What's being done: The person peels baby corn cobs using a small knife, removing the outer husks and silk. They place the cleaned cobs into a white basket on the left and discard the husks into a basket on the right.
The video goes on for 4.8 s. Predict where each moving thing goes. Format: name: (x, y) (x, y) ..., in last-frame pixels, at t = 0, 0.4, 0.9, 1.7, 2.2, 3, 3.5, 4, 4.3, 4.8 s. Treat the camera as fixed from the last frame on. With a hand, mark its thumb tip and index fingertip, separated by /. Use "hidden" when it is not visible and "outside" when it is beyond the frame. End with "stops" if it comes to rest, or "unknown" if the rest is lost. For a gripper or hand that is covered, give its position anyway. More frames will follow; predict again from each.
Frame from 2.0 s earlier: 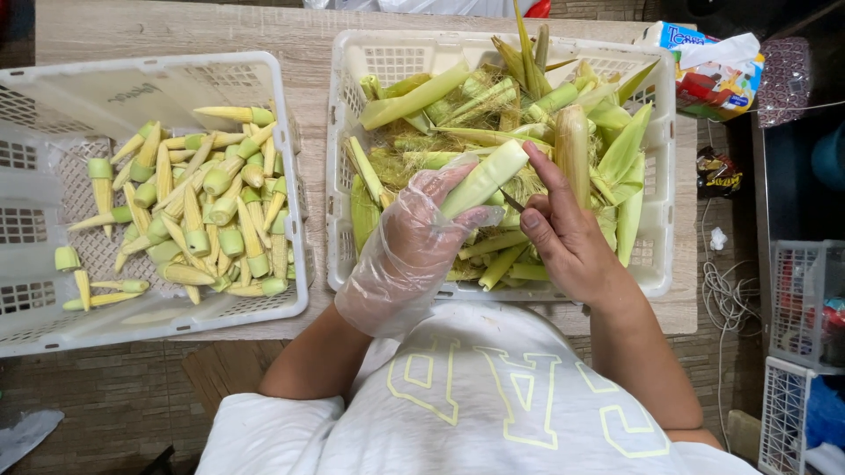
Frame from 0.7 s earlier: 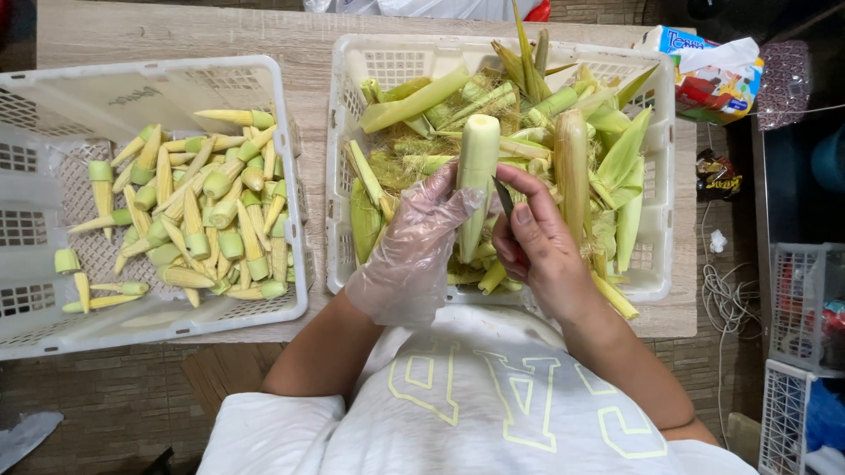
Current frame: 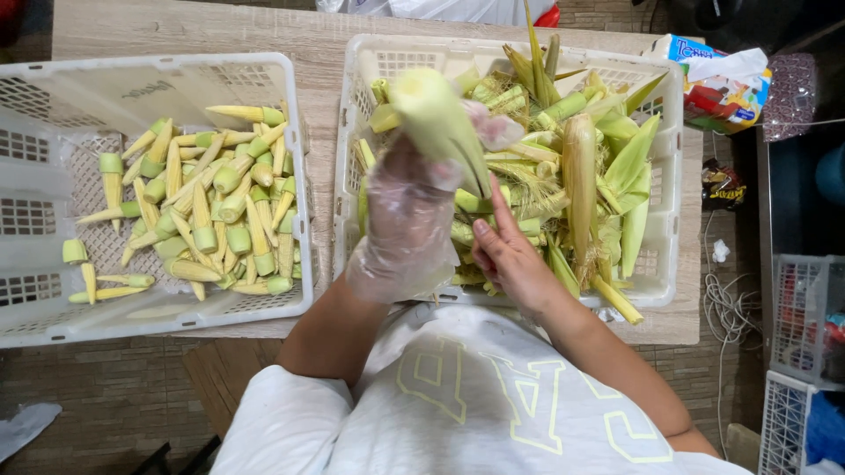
small knife: (483, 191) (587, 159) (577, 163) (558, 150) (550, 153) (676, 129) (590, 196) (699, 183) (654, 209) (695, 178)
baby corn cob with brown silk: (438, 125) (513, 177) (497, 233) (500, 208) (500, 190) (570, 153) (543, 151) (655, 127) (565, 165) (618, 137)
rolled green corn husk: hidden hidden (478, 202) (463, 188) (461, 185) (465, 178) (497, 199) (473, 142) hidden hidden
left hand: (458, 176)/(427, 111) (516, 199)/(503, 165) (500, 207)/(513, 221) (508, 196)/(507, 183) (505, 171)/(480, 176) (501, 193)/(497, 174) (519, 198)/(531, 175) (496, 133)/(476, 125) (589, 196)/(588, 145) (524, 221)/(521, 165)
right hand: (484, 222)/(494, 174) (540, 180)/(543, 152) (531, 191)/(518, 169) (522, 174)/(516, 148) (501, 167)/(513, 143) (620, 135)/(619, 121) (560, 200)/(561, 191) (667, 179)/(659, 167) (592, 209)/(617, 174) (656, 185)/(647, 163)

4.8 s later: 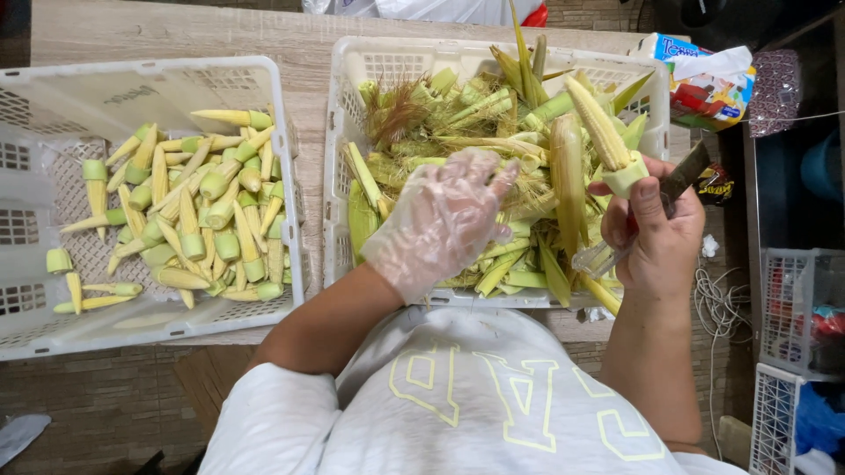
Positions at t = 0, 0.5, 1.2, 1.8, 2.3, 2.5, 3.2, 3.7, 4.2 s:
small knife: (683, 175) (515, 229) (501, 132) (517, 173) (533, 213) (541, 230) (545, 232) (569, 184) (556, 208)
baby corn cob with brown silk: (605, 136) (384, 200) (122, 174) stops
baby corn cob with pale silk: hidden hidden hidden hidden hidden hidden hidden (500, 143) (488, 189)
left hand: (514, 221)/(510, 164) (412, 216)/(433, 223) (385, 219)/(416, 191) (414, 120)/(400, 88) (394, 199)/(393, 182) (400, 192)/(396, 181) (413, 164)/(410, 145) (418, 182)/(413, 94) (511, 190)/(490, 167)
right hand: (643, 184)/(635, 161) (471, 241)/(472, 195) (485, 160)/(508, 134) (507, 184)/(531, 154) (504, 216)/(518, 189) (502, 227)/(515, 201) (500, 228)/(512, 197) (533, 182)/(553, 150) (503, 210)/(513, 191)

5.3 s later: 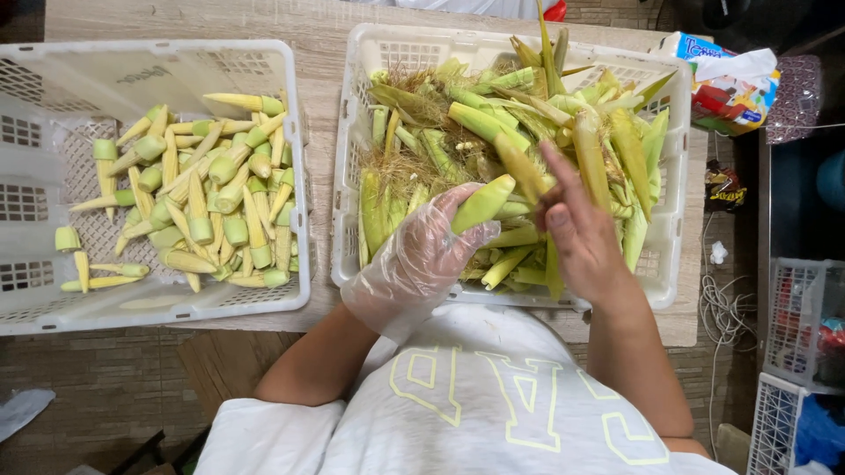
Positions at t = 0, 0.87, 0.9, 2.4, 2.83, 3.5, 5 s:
small knife: hidden (497, 215) (498, 216) (562, 210) (523, 194) (527, 221) (535, 194)
baby corn cob with pale silk: (482, 205) (482, 221) (481, 223) (435, 190) (468, 212) (474, 198) (477, 209)
olive husk tip: (522, 169) (505, 176) (505, 176) (505, 176) (505, 176) (505, 176) hidden
left hand: (505, 221)/(486, 182) (503, 234)/(496, 205) (504, 235)/(498, 207) (437, 177)/(440, 151) (467, 195)/(467, 161) (499, 220)/(471, 163) (467, 183)/(492, 164)
right hand: (555, 206)/(555, 145) (512, 223)/(505, 191) (511, 222)/(504, 192) (522, 194)/(563, 149) (473, 225)/(484, 209) (493, 224)/(494, 205) (488, 203)/(495, 186)

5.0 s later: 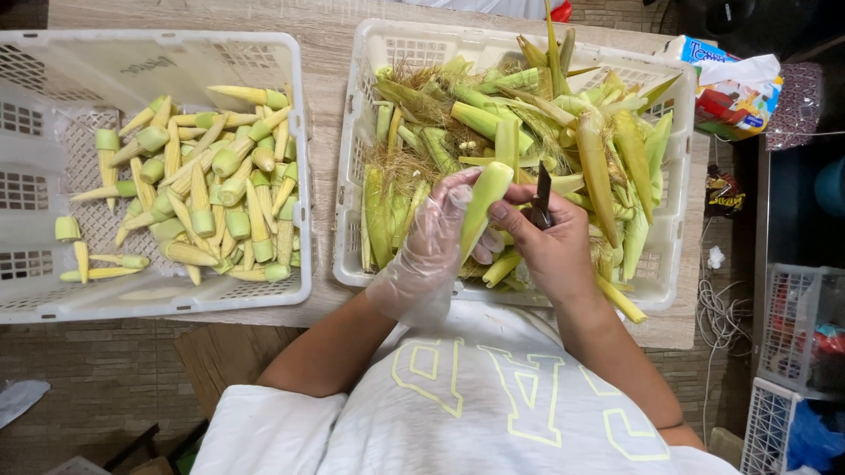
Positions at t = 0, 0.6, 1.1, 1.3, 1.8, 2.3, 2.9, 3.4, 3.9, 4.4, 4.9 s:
small knife: (541, 195) (562, 187) (558, 198) (615, 188) (512, 213) (505, 220) (499, 213) (501, 209) (507, 221) (507, 206) (521, 224)
baby corn cob with pale silk: (483, 208) (491, 202) (477, 201) (460, 224) (476, 201) (484, 200) (494, 205) (480, 189) (504, 208) (486, 184) (500, 224)
green husk leaf: hidden hidden (500, 204) (536, 208) (546, 176) stops
left hand: (475, 183)/(500, 164) (536, 227)/(515, 173) (506, 225)/(497, 196) (482, 211)/(476, 176) (494, 221)/(471, 177) (497, 227)/(475, 183) (508, 229)/(493, 186) (497, 223)/(459, 175) (496, 215)/(496, 198) (495, 214)/(476, 174) (502, 231)/(513, 214)
right hand: (494, 204)/(502, 187) (511, 199)/(518, 186) (525, 194)/(532, 192) (568, 176)/(578, 171) (531, 212)/(517, 162) (524, 229)/(531, 167) (505, 222)/(519, 153) (519, 215)/(524, 149) (525, 226)/(540, 146) (529, 212)/(533, 151) (540, 228)/(553, 151)

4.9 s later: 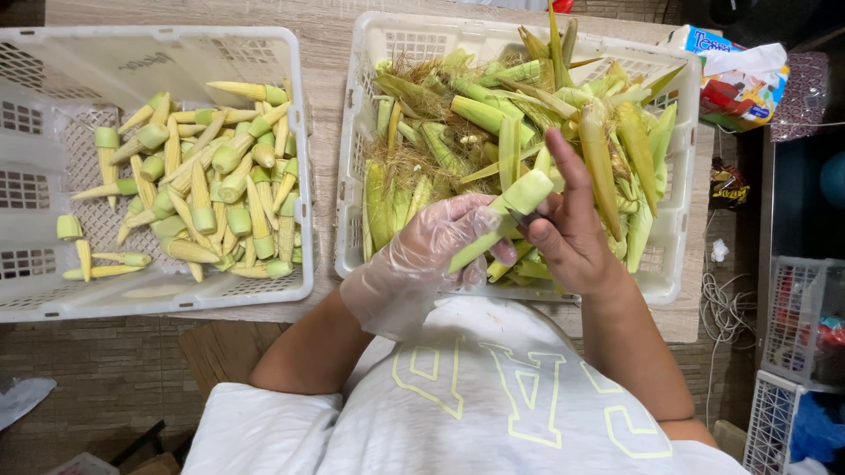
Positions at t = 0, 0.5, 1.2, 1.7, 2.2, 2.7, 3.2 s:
small knife: (523, 218) (506, 193) (483, 194) (565, 167) (561, 181) (556, 173) (562, 174)
baby corn cob with pale silk: (502, 218) (474, 171) (459, 147) (506, 177) (490, 236) (494, 229) (491, 224)
split green corn husk: hidden hidden hidden hidden (452, 256) (467, 199) (462, 188)
left hand: (504, 225)/(515, 208) (483, 181)/(485, 152) (470, 167)/(465, 116) (529, 187)/(525, 154) (485, 216)/(514, 227) (509, 204)/(504, 201) (489, 188)/(485, 182)
right hand: (542, 222)/(555, 143) (523, 198)/(495, 162) (486, 215)/(492, 161) (512, 182)/(529, 152) (522, 205)/(508, 176) (525, 194)/(518, 175) (523, 194)/(513, 171)

